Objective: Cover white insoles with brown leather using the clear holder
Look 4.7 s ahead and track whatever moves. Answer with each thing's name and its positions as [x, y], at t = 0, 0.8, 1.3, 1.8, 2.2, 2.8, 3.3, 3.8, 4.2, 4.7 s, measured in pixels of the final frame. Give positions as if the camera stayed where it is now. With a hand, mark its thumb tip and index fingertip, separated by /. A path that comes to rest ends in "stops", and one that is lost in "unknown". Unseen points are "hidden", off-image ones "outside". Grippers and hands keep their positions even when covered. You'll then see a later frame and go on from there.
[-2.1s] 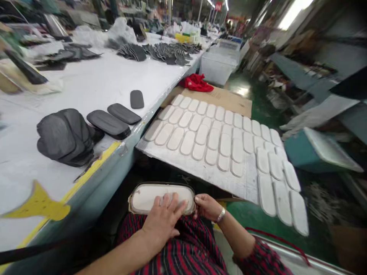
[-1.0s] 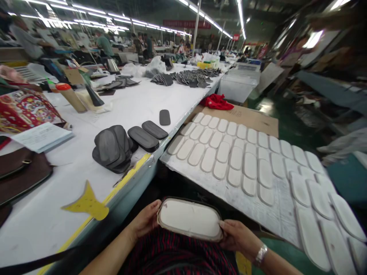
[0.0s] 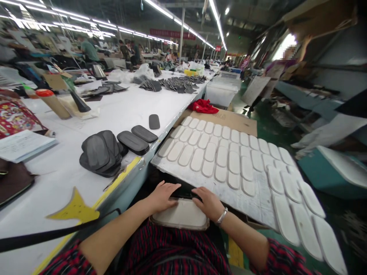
white insole with brown leather edging: [181, 214] [183, 216] [177, 213] [176, 215] [181, 211] [180, 212] [175, 211] [169, 208] [179, 212] [180, 208]
left hand: [176, 203]/[181, 186] [180, 204]/[188, 204] [156, 202]/[166, 190] [160, 203]/[167, 202] [170, 241]/[171, 226] [170, 226]/[171, 227] [156, 225]/[145, 195] [159, 219]/[153, 196] [193, 245]/[193, 228] [190, 223]/[191, 219]
right hand: [195, 198]/[193, 194] [193, 207]/[191, 207] [178, 200]/[171, 193] [175, 207]/[170, 200] [184, 235]/[185, 236] [184, 226]/[187, 230] [179, 225]/[184, 210] [168, 219]/[175, 213] [201, 236]/[200, 235] [202, 221]/[201, 224]

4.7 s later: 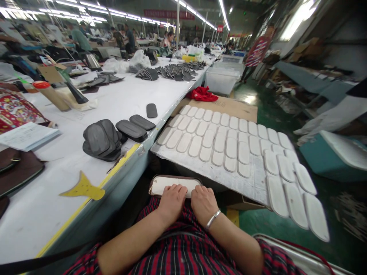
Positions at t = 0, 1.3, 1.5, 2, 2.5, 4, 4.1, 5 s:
white insole with brown leather edging: [175, 186] [177, 191] [177, 191] [175, 192] [167, 192] [173, 190] stops
yellow forked tool: [84, 188] [84, 188] [84, 188] [84, 188] [84, 188] [219, 177] [226, 183] [207, 191]
left hand: [185, 197]/[186, 195] [156, 178]/[159, 176] [155, 179]/[158, 180] [147, 185]/[156, 183] [140, 187]/[142, 179] [191, 220]/[191, 179] [191, 216]/[191, 176] [192, 206]/[195, 173]
right hand: [195, 196]/[195, 198] [167, 166]/[166, 176] [157, 173]/[162, 183] [156, 174]/[160, 183] [170, 171]/[167, 170] [214, 171]/[207, 176] [218, 177]/[214, 185] [203, 177]/[206, 185]

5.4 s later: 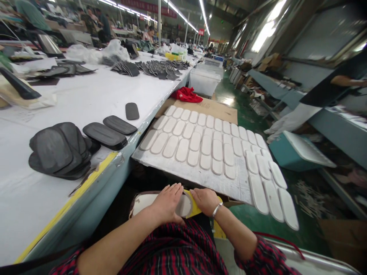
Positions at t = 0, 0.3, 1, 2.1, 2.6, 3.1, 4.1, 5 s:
white insole with brown leather edging: [161, 205] [162, 206] [161, 205] [167, 208] [167, 209] [163, 209] [165, 213] [167, 208]
yellow forked tool: [196, 203] [201, 207] [193, 203] [161, 184] [174, 185] [167, 184] [171, 191] [164, 185]
left hand: [184, 225]/[184, 188] [182, 226]/[184, 190] [186, 223]/[188, 183] [116, 199]/[144, 193] [136, 196]/[134, 200] [136, 194]/[136, 196] [137, 203]/[135, 204] [116, 192]/[141, 187]
right hand: [191, 190]/[195, 198] [196, 194]/[201, 203] [195, 195]/[196, 201] [135, 186]/[147, 186] [144, 186]/[156, 185] [139, 192]/[145, 196] [145, 193]/[149, 198] [139, 183]/[150, 184]

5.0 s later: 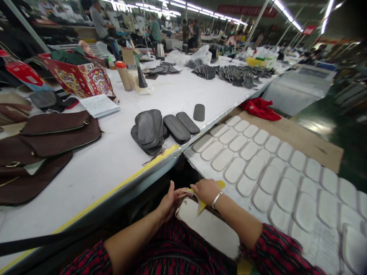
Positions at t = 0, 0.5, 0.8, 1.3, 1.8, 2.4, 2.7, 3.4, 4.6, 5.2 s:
white insole with brown leather edging: [209, 228] [213, 225] [217, 225] [220, 225] [224, 223] [217, 239] [210, 241] [205, 241] [218, 248] [216, 259]
yellow forked tool: [204, 196] [202, 188] [206, 189] [209, 190] [213, 190] [240, 225] hidden outside outside outside
left hand: [173, 182]/[192, 189] [181, 193]/[186, 197] [181, 193]/[185, 198] [182, 197]/[184, 202] [186, 198]/[191, 195] [185, 190]/[191, 197] [194, 200]/[194, 197] [173, 189]/[190, 191] [196, 199]/[197, 205] [178, 189]/[190, 191]
right hand: [191, 185]/[198, 191] [183, 186]/[189, 189] [184, 187]/[190, 190] [185, 189]/[191, 192] [187, 192]/[191, 195] [218, 198]/[219, 204] [241, 267]/[231, 260] [172, 228]/[169, 234] [180, 236]/[176, 235] [196, 265]/[193, 262]

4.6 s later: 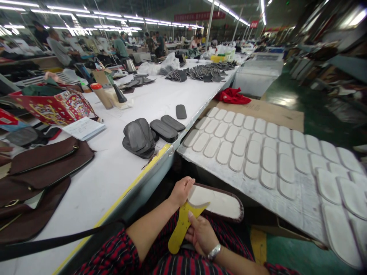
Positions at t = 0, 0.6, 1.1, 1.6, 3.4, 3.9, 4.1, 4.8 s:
white insole with brown leather edging: [214, 202] [216, 212] [216, 209] [213, 210] [213, 208] [213, 208] [213, 208] hidden
yellow forked tool: [184, 222] [204, 214] [229, 231] [214, 228] hidden [117, 186] stops
oval brown leather piece: hidden hidden hidden [129, 137] [130, 135] [110, 120] [198, 186] [213, 194]
left hand: [194, 180]/[196, 185] [177, 176]/[188, 177] [184, 192]/[187, 184] [180, 194]/[178, 183] [137, 148]/[136, 145] [130, 146]/[129, 143] [179, 183]/[182, 184] [186, 188]/[182, 195]
right hand: [188, 211]/[185, 214] [204, 224]/[203, 225] [229, 233]/[230, 242] [214, 232]/[213, 239] unknown

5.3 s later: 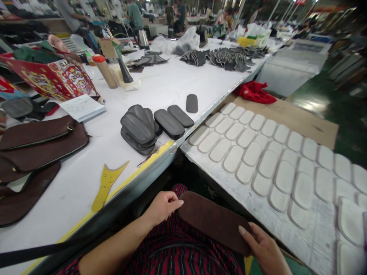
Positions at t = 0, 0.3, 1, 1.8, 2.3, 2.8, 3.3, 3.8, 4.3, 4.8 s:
oval brown leather piece: [215, 222] [214, 222] [214, 221] [215, 219] [219, 219] [223, 222] [219, 217] [227, 221] [224, 217] [225, 222]
left hand: [184, 201]/[178, 208] [183, 201]/[178, 208] [183, 202]/[177, 208] [183, 201]/[176, 207] [184, 201]/[175, 206] [184, 201]/[177, 207] [188, 204]/[185, 199] [206, 234]/[209, 216] [220, 242]/[221, 223] [225, 244]/[231, 224]
right hand: [240, 228]/[236, 230] [239, 227]/[234, 227] [238, 228]/[236, 228] [237, 227]/[240, 236] [239, 229]/[242, 235] [243, 229]/[242, 234] [241, 228]/[244, 237] [244, 228]/[246, 235] [251, 235]/[253, 244] [249, 235]/[249, 243]

